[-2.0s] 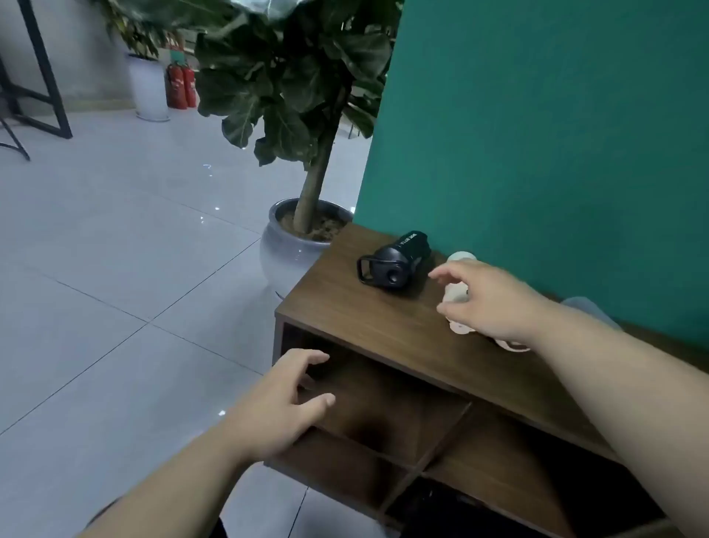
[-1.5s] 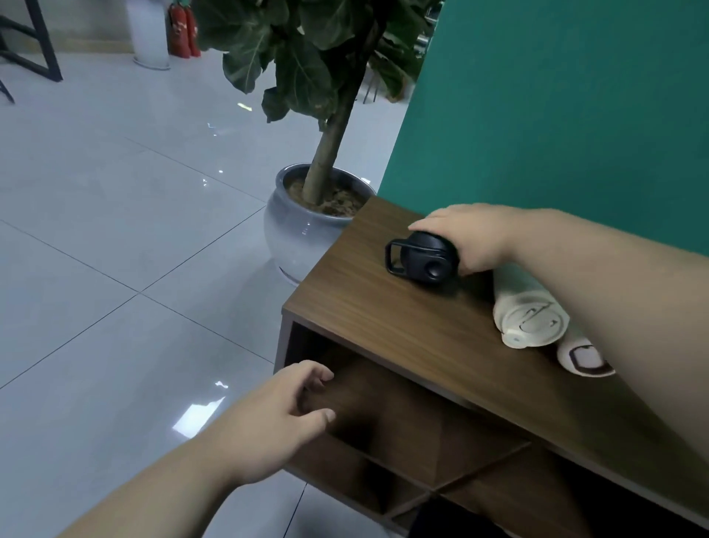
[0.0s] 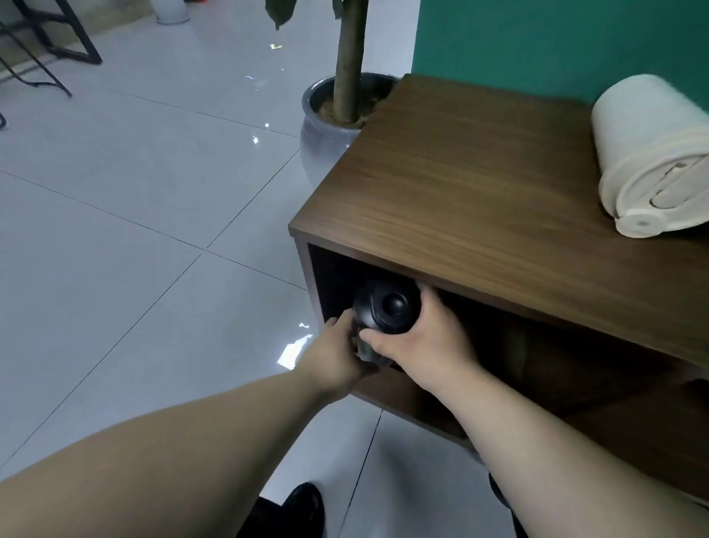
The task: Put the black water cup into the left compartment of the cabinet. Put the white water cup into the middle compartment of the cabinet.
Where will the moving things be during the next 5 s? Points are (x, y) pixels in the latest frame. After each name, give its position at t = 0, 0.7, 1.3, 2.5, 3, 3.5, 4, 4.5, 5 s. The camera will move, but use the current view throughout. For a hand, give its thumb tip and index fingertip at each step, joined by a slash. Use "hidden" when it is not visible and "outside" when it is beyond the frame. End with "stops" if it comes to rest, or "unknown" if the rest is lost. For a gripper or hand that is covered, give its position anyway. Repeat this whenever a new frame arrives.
white coffee cup with strap: (656, 153) (656, 153) (656, 153) (656, 153) (656, 153) (627, 157) (619, 396) (491, 410) (480, 357)
left hand: (386, 365)/(375, 334) (379, 349)/(370, 331) (371, 343)/(367, 325) (367, 355)/(355, 351) (484, 362)/(472, 369) (452, 336)/(452, 342) (502, 483)/(502, 311) (458, 458)/(449, 385) (467, 418)/(450, 368)
right hand: (361, 339)/(392, 294) (357, 340)/(397, 284) (355, 333)/(413, 291) (466, 406)/(459, 374) (599, 169)/outside (589, 216)/outside outside (480, 482)/(534, 339) (466, 385)/(495, 330)

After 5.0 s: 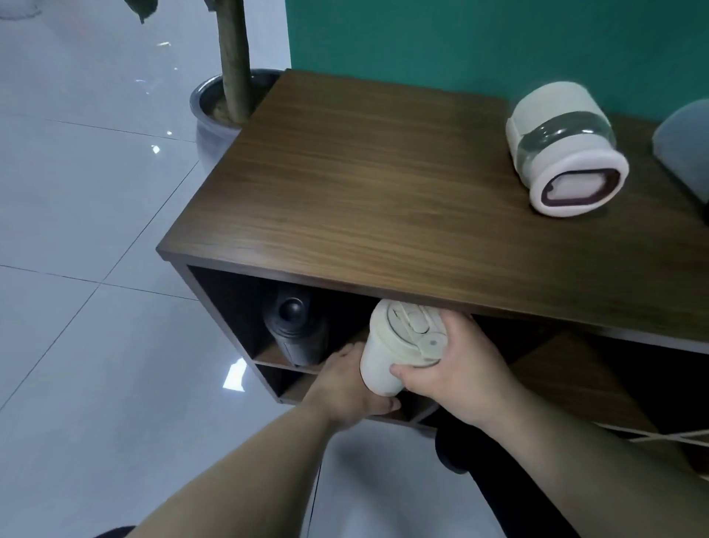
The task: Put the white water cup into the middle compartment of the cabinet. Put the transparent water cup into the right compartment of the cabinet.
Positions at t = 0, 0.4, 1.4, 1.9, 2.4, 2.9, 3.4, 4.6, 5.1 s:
transparent bottle with pink lid: (565, 148) (565, 148) (565, 148) (565, 148) (565, 148) (565, 148) (572, 168) (574, 375) (555, 368)
left hand: (399, 406)/(379, 360) (391, 381)/(361, 342) (387, 377)/(362, 327) (393, 401)/(365, 332) (396, 428)/(386, 397) (470, 394)/(461, 391) (469, 398)/(466, 395) (561, 416)/(537, 372) (526, 393)/(512, 376)
right hand: (386, 377)/(406, 317) (381, 369)/(397, 307) (370, 354)/(424, 294) (378, 376)/(433, 302) (452, 436)/(440, 383) (518, 179)/(647, 125) (588, 203)/(676, 158) (592, 388)/(597, 359) (572, 368)/(575, 363)

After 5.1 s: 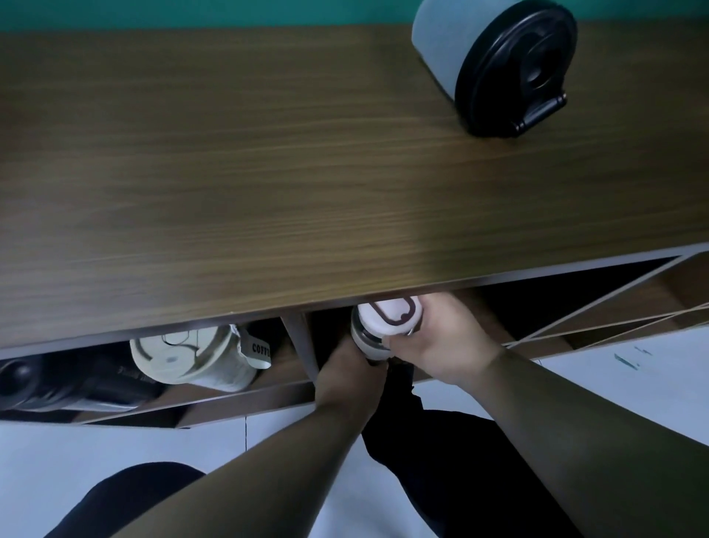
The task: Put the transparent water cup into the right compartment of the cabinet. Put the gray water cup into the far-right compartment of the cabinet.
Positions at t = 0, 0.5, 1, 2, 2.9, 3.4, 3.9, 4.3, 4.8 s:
gray shaker cup with black lid: (493, 58) (493, 58) (493, 58) (493, 58) (488, 55) (512, 133) (580, 373) (502, 326) (466, 311)
left hand: (384, 350)/(372, 335) (374, 354)/(365, 341) (373, 354)/(369, 336) (383, 401)/(364, 373) (428, 372)/(432, 357) (442, 404)/(454, 375) (566, 484)/(516, 321) (516, 376)/(510, 327) (482, 329)/(460, 298)
right hand: (382, 326)/(378, 323) (374, 331)/(381, 290) (369, 336)/(391, 282) (431, 355)/(424, 286) (475, 9)/(626, 22) (559, 131)/(682, 33) outside/(700, 314) (496, 366)/(570, 268) (471, 336)/(476, 270)

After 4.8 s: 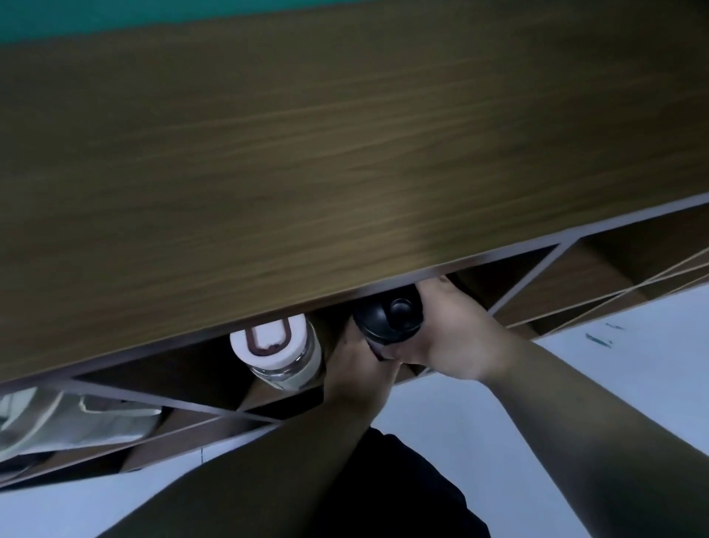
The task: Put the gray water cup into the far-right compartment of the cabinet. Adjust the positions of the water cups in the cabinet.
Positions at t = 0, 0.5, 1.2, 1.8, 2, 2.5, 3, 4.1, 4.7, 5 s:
gray shaker cup with black lid: (388, 318) (395, 320) (395, 321) (396, 318) (395, 318) (411, 311) stops
left hand: (405, 337)/(382, 304) (407, 348)/(366, 305) (397, 355)/(371, 312) (399, 358)/(371, 313) (397, 358)/(372, 313) (372, 417)/(366, 364) (286, 419)/(225, 362) (272, 375)/(259, 323) (274, 416)/(264, 412) (149, 527)/(184, 498)
right hand: (376, 352)/(382, 276) (393, 352)/(385, 280) (391, 358)/(394, 277) (383, 345)/(415, 271) (383, 343)/(414, 272) (427, 390)/(450, 326) (229, 404)/(272, 316) (261, 375)/(259, 324) (239, 401)/(250, 339) outside

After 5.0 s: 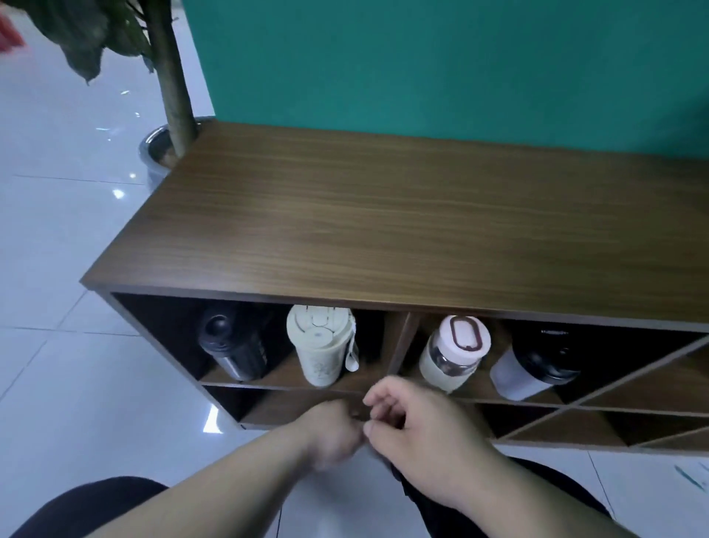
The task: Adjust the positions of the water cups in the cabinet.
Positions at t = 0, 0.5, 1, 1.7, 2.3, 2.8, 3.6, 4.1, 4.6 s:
black water bottle: (234, 342) (234, 342) (234, 342) (234, 342) (234, 342) (234, 337) (229, 338) (222, 337) (219, 341)
white coffee cup with strap: (321, 342) (322, 333) (317, 331) (313, 333) (302, 333) stops
left hand: (375, 433)/(379, 430) (323, 371)/(271, 334) (323, 360)/(306, 340) (322, 361)/(306, 343) (294, 400)/(292, 382) (232, 371)/(210, 363) (229, 365)/(223, 352) (233, 362)/(220, 350) (242, 394)/(243, 392)
right hand: (368, 429)/(364, 406) (299, 357)/(334, 313) (290, 350)/(319, 312) (290, 352)/(321, 311) (270, 389)/(279, 336) (199, 358)/(241, 309) (207, 359)/(240, 309) (214, 359)/(247, 306) (216, 392)/(271, 331)

